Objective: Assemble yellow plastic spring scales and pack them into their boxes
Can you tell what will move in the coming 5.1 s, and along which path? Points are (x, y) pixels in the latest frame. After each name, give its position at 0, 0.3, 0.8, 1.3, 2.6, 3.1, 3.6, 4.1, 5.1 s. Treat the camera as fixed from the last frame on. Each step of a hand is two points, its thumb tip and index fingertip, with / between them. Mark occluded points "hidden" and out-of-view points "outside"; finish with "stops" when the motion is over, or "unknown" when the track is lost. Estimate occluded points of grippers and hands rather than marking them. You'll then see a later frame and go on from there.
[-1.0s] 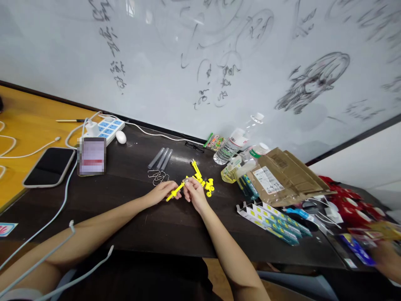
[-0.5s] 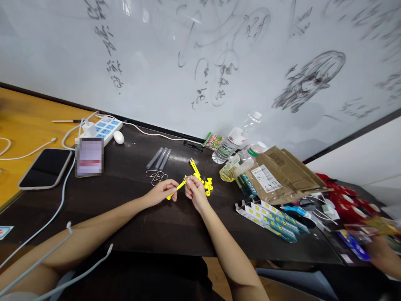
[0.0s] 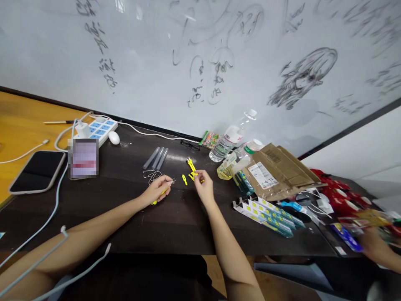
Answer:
yellow plastic rod with spring: (162, 195) (161, 195) (160, 196) (160, 195) (158, 202) stops
small flat yellow pointer piece: (184, 179) (184, 179) (184, 179) (184, 179) (180, 188) stops
left hand: (173, 182)/(171, 183) (172, 182)/(173, 183) (171, 182)/(171, 184) (171, 180)/(170, 184) (173, 185)/(170, 187) (174, 185)/(171, 188) (174, 187)/(172, 189) (175, 188)/(173, 190) (171, 194)/(172, 192)
right hand: (195, 177)/(193, 174) (202, 186)/(202, 181) (201, 184)/(201, 183) (202, 183)/(200, 181) (174, 189)/(175, 186) (173, 189)/(176, 189) (174, 190)/(177, 190) (174, 190)/(178, 191) (174, 190)/(175, 192)

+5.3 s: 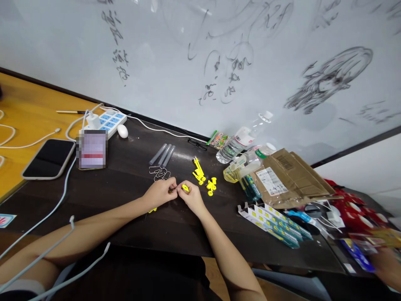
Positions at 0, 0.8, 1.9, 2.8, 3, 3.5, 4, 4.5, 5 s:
yellow plastic rod with spring: (160, 201) (159, 201) (160, 196) hidden hidden (161, 196) (163, 201) (163, 194) (161, 191)
small flat yellow pointer piece: (185, 188) (182, 184) (178, 185) (180, 186) (181, 187) (185, 185) (187, 184) (174, 168) (170, 166)
left hand: (175, 192)/(175, 191) (172, 190)/(174, 190) (175, 188)/(174, 185) (176, 186)/(179, 187) (177, 186)/(179, 187) (179, 182)/(177, 183) (183, 187)/(185, 194) (173, 174)/(176, 179) (171, 172)/(173, 176)
right hand: (178, 190)/(178, 191) (183, 186)/(178, 189) (180, 188)/(177, 189) (181, 188)/(184, 191) (180, 187)/(183, 190) (182, 185)/(183, 188) (186, 186)/(185, 181) (170, 158)/(173, 162) (166, 155)/(171, 160)

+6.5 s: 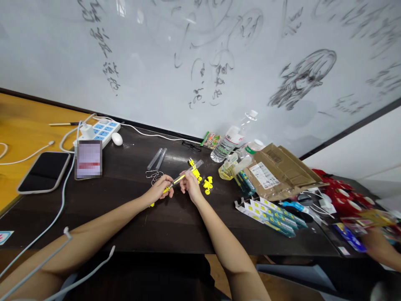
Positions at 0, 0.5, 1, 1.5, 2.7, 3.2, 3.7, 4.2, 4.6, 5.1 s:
yellow plastic rod with spring: (163, 193) (164, 192) (164, 196) (166, 194) (183, 178) stops
small flat yellow pointer piece: (180, 178) (182, 177) (184, 175) (185, 173) (200, 160) (201, 159) (202, 162) stops
left hand: (172, 182)/(172, 182) (174, 185)/(173, 171) (176, 185)/(173, 164) (174, 180)/(171, 167) (177, 183)/(174, 188) (177, 188)/(175, 190) (176, 186)/(173, 189) (177, 188)/(176, 188) (178, 190)/(176, 193) (177, 187)/(176, 195)
right hand: (186, 173)/(182, 175) (184, 174)/(180, 176) (179, 179)/(178, 177) (180, 180)/(178, 178) (186, 175)/(186, 174) (185, 176)/(185, 175) (183, 179)/(183, 176) (182, 182)/(185, 175) stops

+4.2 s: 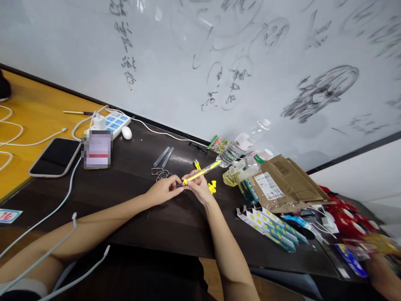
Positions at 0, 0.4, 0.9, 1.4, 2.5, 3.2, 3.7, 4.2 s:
yellow plastic rod with spring: (191, 178) (191, 180) (190, 180) (190, 181) (191, 180) (189, 182) (181, 180) (172, 171)
small flat yellow pointer piece: (214, 166) (213, 164) (212, 165) (211, 166) (213, 165) (210, 167) (204, 176) (197, 170)
clear plastic scale tube: (203, 171) (202, 172) (202, 172) (201, 174) (202, 172) (200, 174) (195, 178) (187, 170)
left hand: (182, 188)/(181, 188) (183, 190)/(180, 193) (182, 187)/(180, 195) (184, 186)/(182, 193) (184, 187)/(181, 195) (183, 187)/(180, 194) (179, 184)/(175, 187) (171, 170)/(166, 176)
right hand: (187, 183)/(192, 176) (187, 185)/(190, 177) (187, 184)/(188, 179) (188, 184)/(190, 177) (187, 184)/(190, 179) (185, 182)/(187, 182) (181, 180)/(180, 181) (188, 184)/(185, 179)

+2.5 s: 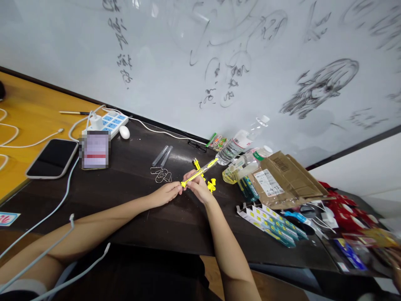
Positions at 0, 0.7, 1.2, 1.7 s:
yellow plastic rod with spring: (190, 179) (188, 181) (181, 179) (171, 170)
small flat yellow pointer piece: (212, 163) (209, 165) (203, 174) (196, 168)
clear plastic scale tube: (201, 171) (199, 173) (194, 177) (186, 169)
left hand: (183, 186)/(181, 194) (182, 186)/(180, 193) (178, 182)/(174, 186) (170, 169)/(165, 175)
right hand: (186, 183)/(189, 178) (184, 180)/(186, 181) (180, 179)/(179, 180) (187, 183)/(184, 178)

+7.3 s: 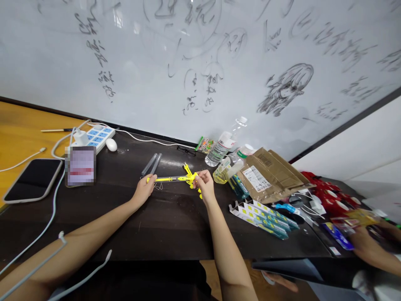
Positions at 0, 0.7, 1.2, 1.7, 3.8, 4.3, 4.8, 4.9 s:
right hand: (196, 176)/(201, 177) (193, 178)/(197, 174) (191, 179)/(195, 175) (194, 176)/(194, 174) (194, 175)/(196, 179) (194, 175)/(193, 181) (192, 176)/(193, 178) (192, 177)/(192, 176)

